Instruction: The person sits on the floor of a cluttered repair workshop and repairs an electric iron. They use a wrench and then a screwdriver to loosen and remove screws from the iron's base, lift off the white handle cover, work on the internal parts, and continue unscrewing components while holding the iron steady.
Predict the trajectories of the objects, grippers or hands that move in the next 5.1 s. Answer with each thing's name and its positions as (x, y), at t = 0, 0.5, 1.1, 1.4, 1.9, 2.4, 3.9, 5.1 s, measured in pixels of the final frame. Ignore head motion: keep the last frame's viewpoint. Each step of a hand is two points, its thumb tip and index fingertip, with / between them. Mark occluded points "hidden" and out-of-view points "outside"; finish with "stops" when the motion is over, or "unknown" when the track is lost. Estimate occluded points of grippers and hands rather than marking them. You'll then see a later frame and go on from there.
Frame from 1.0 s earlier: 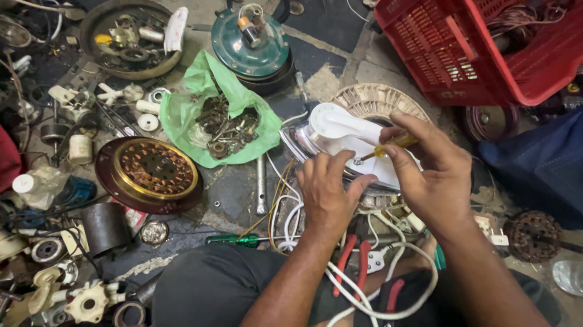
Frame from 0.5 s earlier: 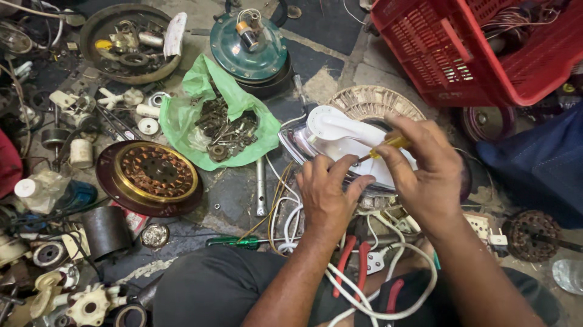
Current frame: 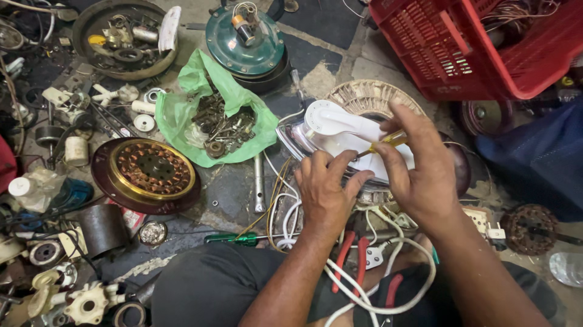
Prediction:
left hand: (372, 178)/(356, 154) (371, 177)/(354, 153) (368, 178)/(340, 148) (366, 178)/(339, 149) (368, 179)/(340, 150) stops
right hand: (382, 147)/(396, 110) (384, 153)/(397, 117) (379, 149)/(385, 119) (371, 153)/(380, 118) (377, 154)/(387, 119) (377, 157)/(394, 114) (375, 151)/(387, 117) (384, 155)/(392, 116)

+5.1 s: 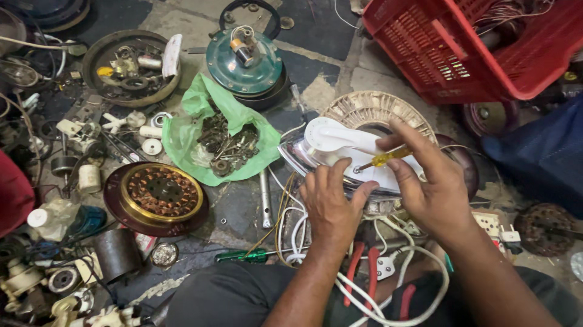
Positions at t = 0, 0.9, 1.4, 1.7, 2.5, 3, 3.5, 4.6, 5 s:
right hand: (387, 164)/(393, 126) (375, 165)/(380, 133) (381, 159)/(390, 127) (385, 163)/(388, 136) (372, 156)/(397, 137) (393, 163)/(387, 137) (385, 166)/(387, 153) (380, 166)/(388, 150) (385, 166)/(390, 148)

